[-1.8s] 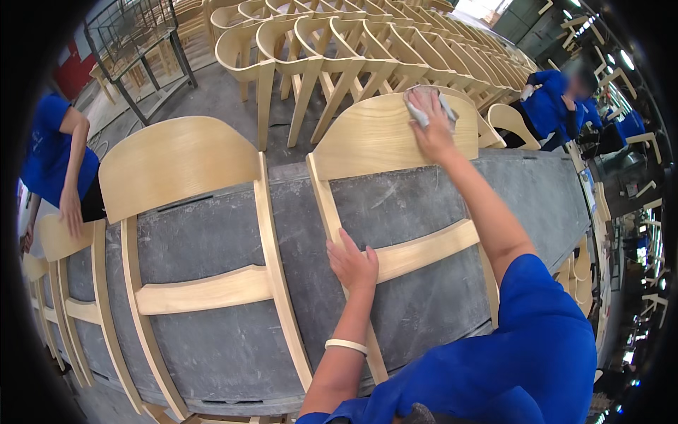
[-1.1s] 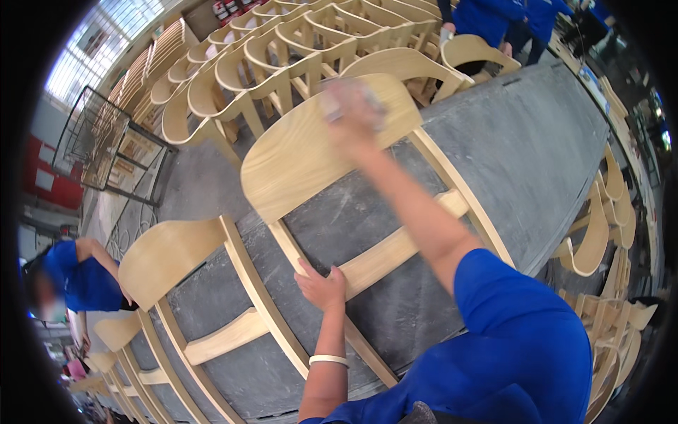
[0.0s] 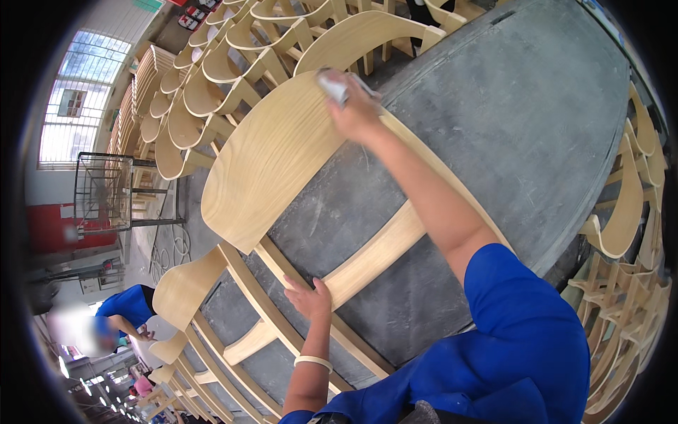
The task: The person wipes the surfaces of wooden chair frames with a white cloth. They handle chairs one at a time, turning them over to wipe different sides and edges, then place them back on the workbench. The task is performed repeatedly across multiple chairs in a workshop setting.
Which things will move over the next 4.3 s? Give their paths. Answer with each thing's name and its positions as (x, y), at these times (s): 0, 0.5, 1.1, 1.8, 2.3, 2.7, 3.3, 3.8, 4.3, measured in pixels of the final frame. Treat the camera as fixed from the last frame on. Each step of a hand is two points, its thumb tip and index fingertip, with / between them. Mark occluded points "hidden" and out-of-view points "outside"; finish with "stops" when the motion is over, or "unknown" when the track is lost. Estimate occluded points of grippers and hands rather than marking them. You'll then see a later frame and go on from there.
light wooden chair frame with curved backrest: (362, 249) (371, 245) (380, 241) (368, 230) (377, 238) (375, 236) (381, 225) (379, 210) (371, 203)
white wiping cloth: (341, 89) (369, 73) (253, 187) (458, 179) (553, 312) (463, 296) (381, 341) (402, 350) (473, 288)
left hand: (317, 281)/(284, 276) (318, 281)/(285, 277) (317, 278)/(283, 275) (301, 274)/(279, 271) (384, 360)/(362, 355) (395, 370)/(374, 364) (381, 348)/(369, 336) (382, 335)/(368, 323) (384, 334)/(378, 323)
right hand: (337, 85)/(346, 77) (363, 83)/(367, 89) (253, 197)/(238, 175) (451, 195)/(440, 175) (554, 318)/(545, 302) (463, 303)/(463, 294) (369, 343)/(370, 339) (385, 348)/(384, 346) (472, 281)/(464, 276)

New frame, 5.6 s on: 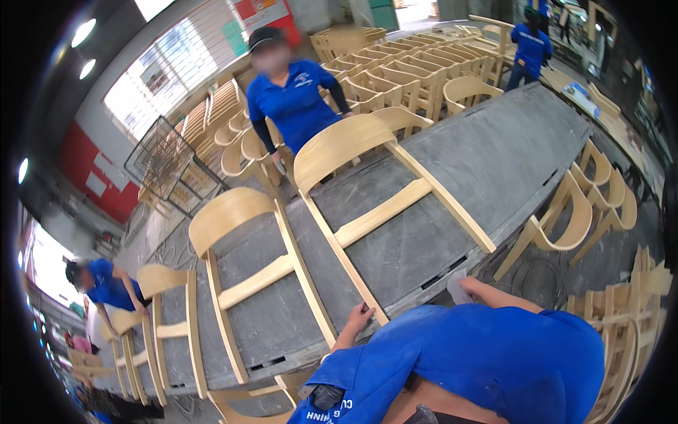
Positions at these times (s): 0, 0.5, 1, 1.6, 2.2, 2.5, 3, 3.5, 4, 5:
white wiping cloth: (459, 286) (486, 96) (559, 123) (425, 238) (493, 218) (486, 214) (482, 225) (479, 225) (477, 230) (469, 221)
left hand: (370, 309)/(366, 304) (233, 238)/(228, 236) (148, 282)/(160, 292) (377, 295)/(381, 302) (396, 299)/(391, 304) (393, 309)/(377, 304) (395, 315)/(377, 309) (394, 317)/(376, 309) (394, 323)/(374, 313) (361, 281)/(353, 289)
right hand: (456, 279)/(461, 284) (476, 121)/(470, 122) (563, 143)/(553, 131) (427, 222)/(408, 233) (492, 211)/(488, 215) (486, 213)/(481, 219) (487, 218)/(482, 223) (485, 219)/(484, 223) (486, 222)/(490, 231) (475, 212)/(473, 216)

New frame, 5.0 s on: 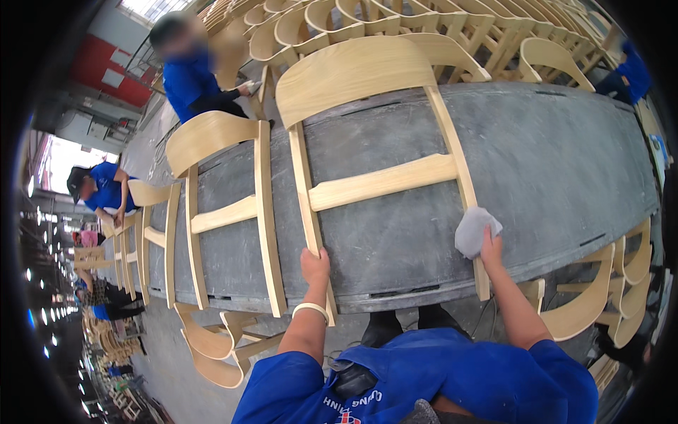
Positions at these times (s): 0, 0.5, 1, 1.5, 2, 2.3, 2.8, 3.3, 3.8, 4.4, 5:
white wiping cloth: (476, 231) (466, 210) (474, 212) (479, 214) (481, 216) (478, 213) (475, 213) (473, 215) (475, 214) (472, 211) (487, 198)
left hand: (322, 249)/(312, 254) (326, 250)/(316, 256) (331, 253)/(321, 256) (334, 258)/(323, 257) (335, 258)/(324, 258) (335, 257)/(325, 256) (334, 256)/(324, 257) (332, 256)/(322, 258) (332, 253)/(322, 256) (332, 251)/(322, 254) (321, 231)/(316, 234)
right hand: (488, 227)/(485, 226) (480, 201)/(480, 201) (486, 203)/(489, 205) (490, 205)/(494, 210) (491, 206)/(495, 214) (489, 203)/(492, 209) (486, 204)/(491, 208) (485, 205)/(490, 209) (485, 203)/(489, 210) (483, 200)/(488, 204) (501, 189)/(494, 190)

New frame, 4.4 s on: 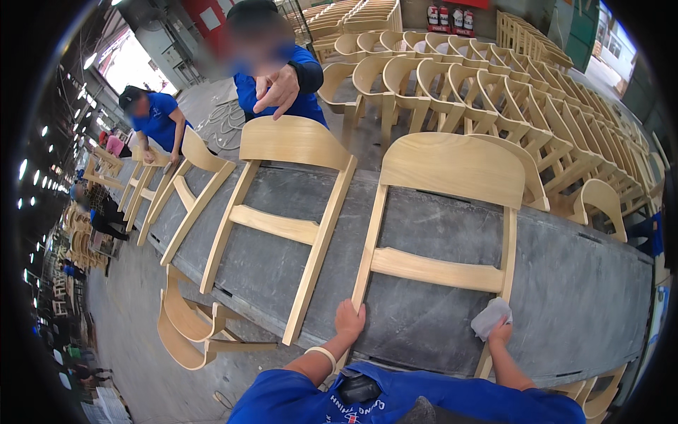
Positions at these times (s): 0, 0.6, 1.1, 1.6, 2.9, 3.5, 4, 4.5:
light wooden chair frame with curved backrest: (439, 268) (440, 269) (437, 269) (440, 267) (485, 217) (520, 319) outside outside
white wiping cloth: (490, 318) (506, 311) (505, 285) (513, 270) (581, 223) (594, 231) hidden hidden
left hand: (363, 306)/(352, 305) (362, 285)/(353, 284) (377, 244)/(366, 235) (381, 239)/(369, 222) (358, 169)/(348, 141) outside/(299, 27) unknown
right hand: (504, 313)/(504, 317) (521, 309)/(515, 307) (521, 280)/(513, 281) (527, 265)/(516, 264) (596, 230)/(587, 215) (613, 245)/(603, 231) unknown

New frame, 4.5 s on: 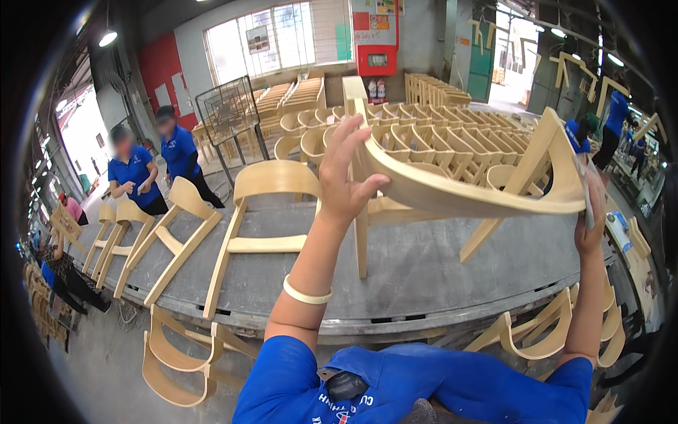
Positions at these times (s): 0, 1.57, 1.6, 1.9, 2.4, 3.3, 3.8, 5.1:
light wooden chair frame with curved backrest: (450, 201) (521, 256) (530, 250) (517, 233) (488, 256) (538, 251) (549, 234) (526, 209)
white wiping cloth: (587, 196) (597, 250) (597, 239) (600, 234) (618, 267) (610, 238) (590, 213) (550, 192)
left hand: (393, 181)/(366, 128) (487, 242)/(459, 168) (534, 304)/(511, 212) (543, 278)/(526, 263) (465, 334)/(389, 282) (524, 320)/(523, 260) (543, 318)/(506, 284) (437, 286)/(359, 203)
right hand: (580, 201)/(587, 172) (585, 255)/(599, 237) (585, 249)/(598, 231) (592, 240)/(601, 221) (583, 224)/(600, 209) (599, 240)/(617, 227) (590, 218)/(591, 206) (539, 204)/(556, 178)

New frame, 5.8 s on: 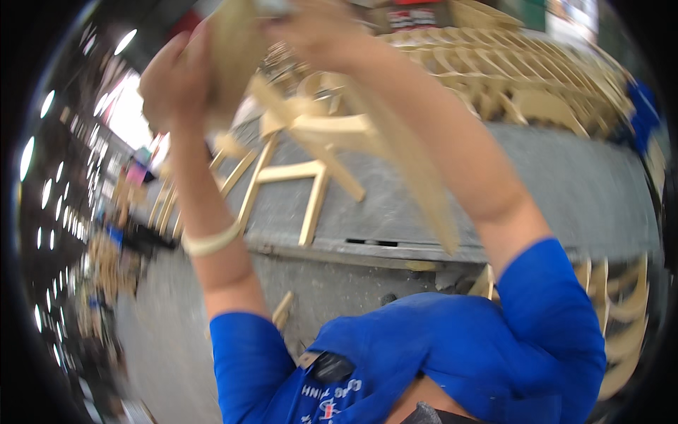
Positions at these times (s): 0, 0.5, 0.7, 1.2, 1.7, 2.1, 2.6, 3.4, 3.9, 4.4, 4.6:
light wooden chair frame with curved backrest: (318, 122) (399, 108) (392, 115) (362, 124) (376, 121) (421, 122) (430, 125) (426, 176) (414, 171) (396, 180) (396, 180)
white wiping cloth: (273, 8) (475, 107) (475, 124) (479, 135) (486, 139) (524, 160) (550, 131) (512, 193) (523, 175) (482, 170) (453, 173)
right hand: (288, 11)/outside (465, 110)/(464, 112) (458, 128)/(463, 122) (465, 135)/(470, 115) (475, 139)/(482, 117) (510, 151)/(517, 149) (545, 127)/(539, 132) (507, 188)/(504, 196) (525, 160)/(522, 169) (488, 157)/(486, 168) (459, 156)/(456, 164)

